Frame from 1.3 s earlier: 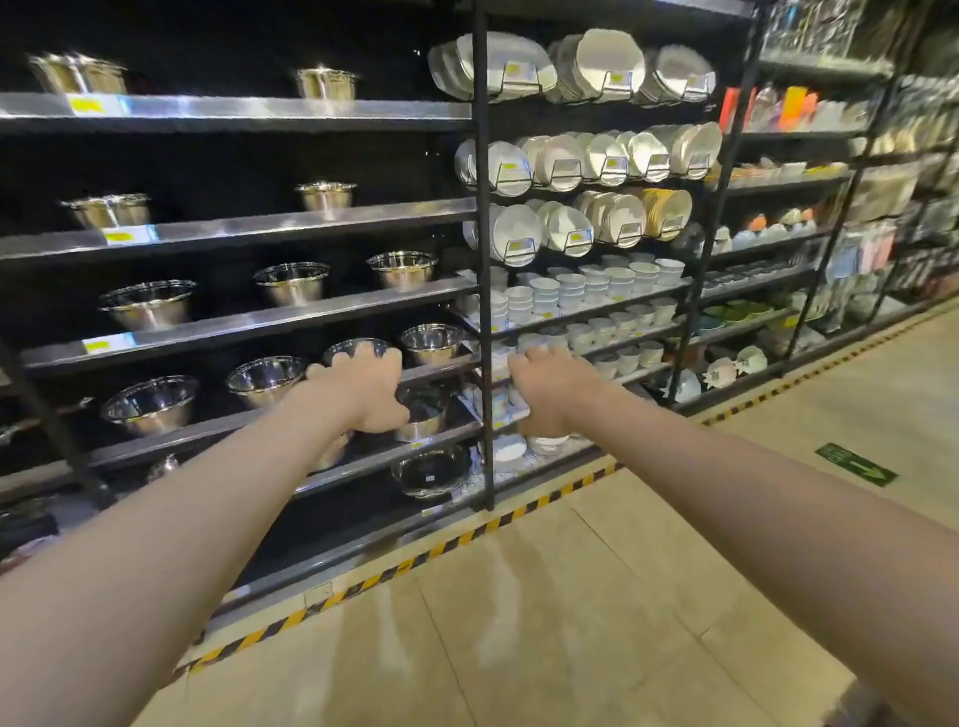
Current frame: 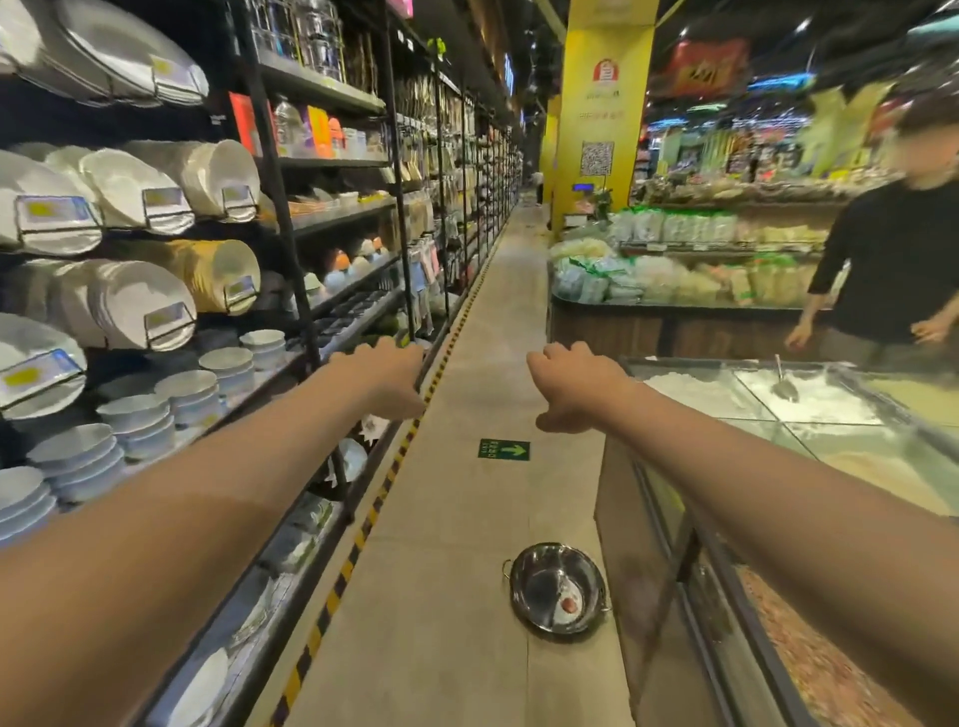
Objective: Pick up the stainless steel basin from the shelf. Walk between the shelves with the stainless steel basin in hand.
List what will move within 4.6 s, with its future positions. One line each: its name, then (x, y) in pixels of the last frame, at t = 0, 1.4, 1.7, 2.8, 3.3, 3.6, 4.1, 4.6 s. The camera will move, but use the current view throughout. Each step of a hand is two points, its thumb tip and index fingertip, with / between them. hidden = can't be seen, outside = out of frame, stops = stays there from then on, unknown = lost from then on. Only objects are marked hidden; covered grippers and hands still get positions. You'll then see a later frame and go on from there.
divided stainless steel basin with two handles: (557, 589) (557, 589) (557, 589) (538, 602) (530, 586) (527, 531) (528, 351) (543, 280)
left hand: (427, 409)/(416, 368) (520, 503)/(516, 487) (518, 573)/(511, 555) (509, 587)/(496, 569) (502, 573)/(487, 553) (497, 515)/(480, 500) (494, 333)/(476, 333) (510, 259)/(483, 261)
right hand: (537, 419)/(538, 376) (564, 524)/(570, 509) (574, 594)/(581, 577) (569, 606)/(587, 582) (555, 587)/(578, 564) (554, 527)/(579, 504) (561, 344)/(585, 333) (580, 273)/(608, 267)

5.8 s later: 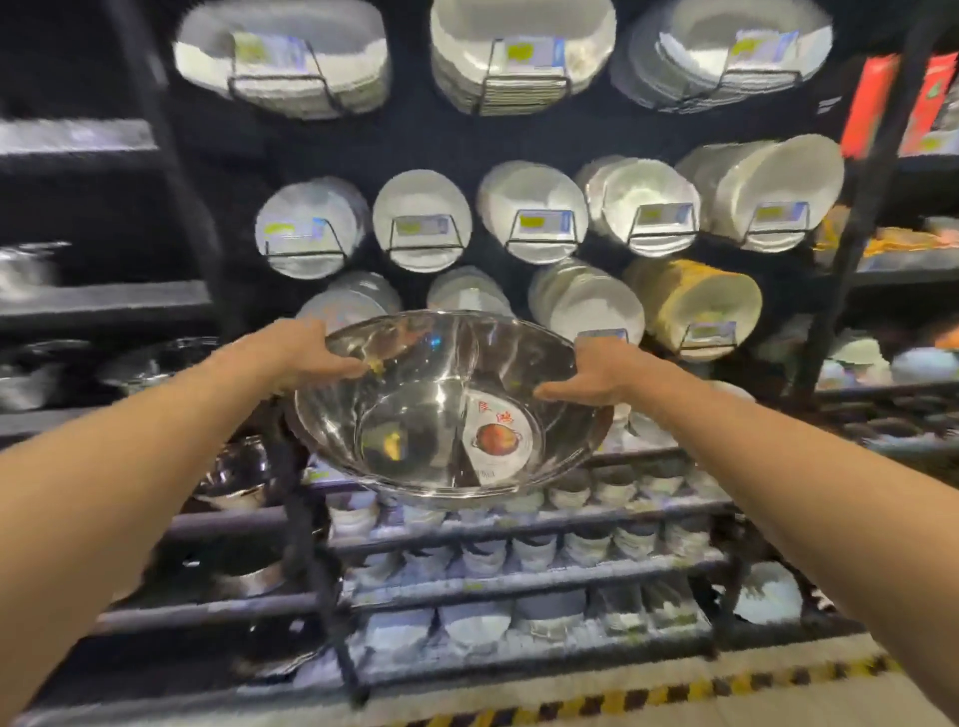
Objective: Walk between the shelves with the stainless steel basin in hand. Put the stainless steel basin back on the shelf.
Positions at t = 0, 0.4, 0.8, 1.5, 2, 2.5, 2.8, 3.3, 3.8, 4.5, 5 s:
divided stainless steel basin with two handles: (451, 406) (169, 459) outside hidden hidden outside outside outside outside outside (86, 719)
left hand: (370, 365)/(328, 351) (1, 456)/outside unknown
right hand: (532, 392)/(574, 377) (269, 405)/(315, 379) outside outside unknown

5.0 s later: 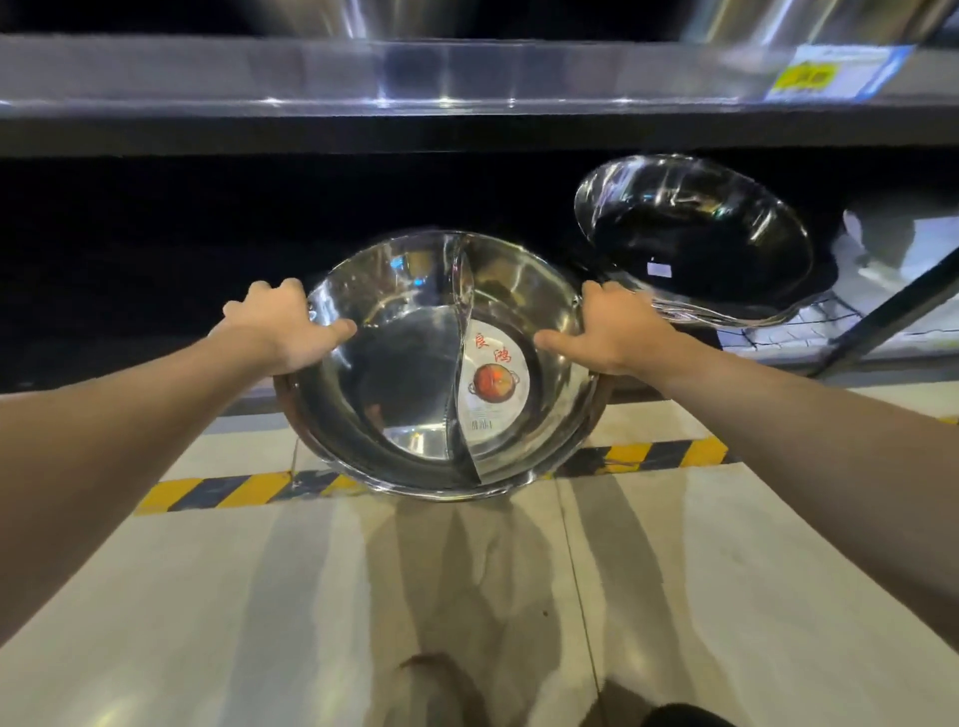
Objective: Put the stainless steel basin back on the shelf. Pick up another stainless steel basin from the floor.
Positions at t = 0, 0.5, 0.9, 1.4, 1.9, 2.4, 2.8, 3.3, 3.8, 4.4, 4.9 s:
divided stainless steel basin with two handles: (444, 364) (443, 334) (440, 343) (414, 308) (403, 250) (403, 136) (403, 136) (403, 136) (403, 136) hidden hidden
left hand: (356, 322)/(293, 300) (358, 319)/(313, 298) (377, 392)/(327, 355) (362, 361)/(313, 342) (392, 322)/(358, 300) (348, 256)/(313, 242) unknown
right hand: (538, 333)/(586, 311) (527, 302)/(568, 301) (511, 357)/(570, 349) (462, 362)/(523, 329) (476, 305)/(530, 285) (544, 265)/(606, 263) unknown

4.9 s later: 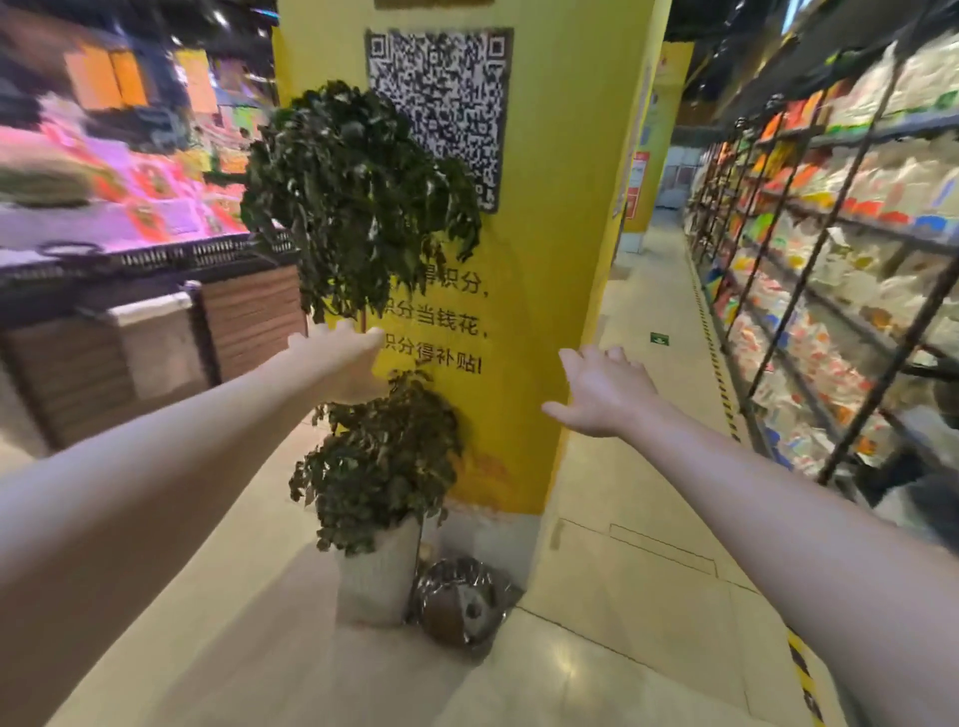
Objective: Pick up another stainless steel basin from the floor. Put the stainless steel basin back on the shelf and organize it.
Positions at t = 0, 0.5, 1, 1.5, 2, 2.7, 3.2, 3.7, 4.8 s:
divided stainless steel basin with two handles: (460, 603) (460, 603) (460, 603) (460, 603) (460, 603) (449, 648) (465, 633) (553, 561) outside
left hand: (386, 384)/(373, 346) (415, 390)/(408, 365) (452, 506)/(450, 486) (429, 613)/(427, 598) (424, 641)/(420, 633) (414, 658)/(408, 631) (434, 618)/(424, 594) (521, 517)/(514, 500) outside
right hand: (539, 406)/(565, 365) (479, 398)/(499, 375) (494, 519)/(506, 502) (472, 624)/(483, 612) (466, 650)/(479, 643) (473, 638)/(486, 605) (491, 621)/(510, 597) (591, 554)/(620, 539) outside

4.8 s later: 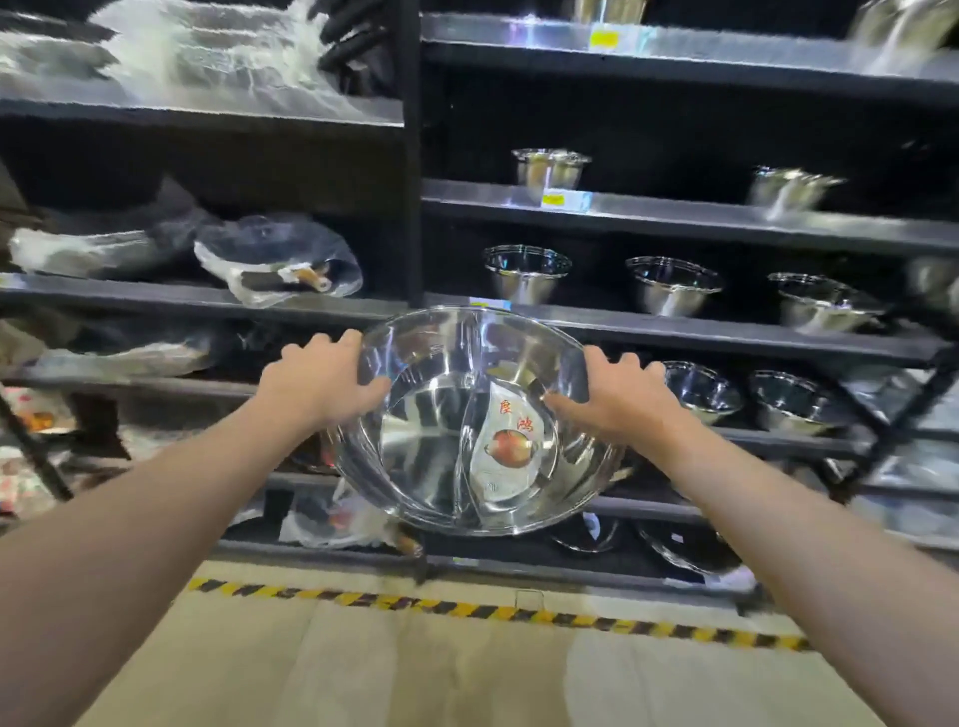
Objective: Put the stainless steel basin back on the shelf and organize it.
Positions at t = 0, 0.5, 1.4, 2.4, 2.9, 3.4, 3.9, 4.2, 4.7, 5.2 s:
divided stainless steel basin with two handles: (472, 420) (592, 458) (511, 602) (490, 550) (491, 547) (481, 522) (478, 521) stops
left hand: (391, 381)/(351, 359) (541, 418)/(509, 396) (485, 587)/(464, 569) (464, 542)/(450, 532) (483, 576)/(460, 562) (472, 557)/(450, 547) (484, 558)/(461, 545) (482, 555)/(452, 547) stops
right hand: (547, 395)/(591, 369) (660, 443)/(700, 413) (550, 593)/(571, 585) (523, 545)/(536, 548) (505, 575)/(523, 570) (496, 555)/(512, 549) (535, 552)/(550, 538) (566, 554)/(576, 555) (579, 562)/(589, 569) (582, 565)/(597, 569)

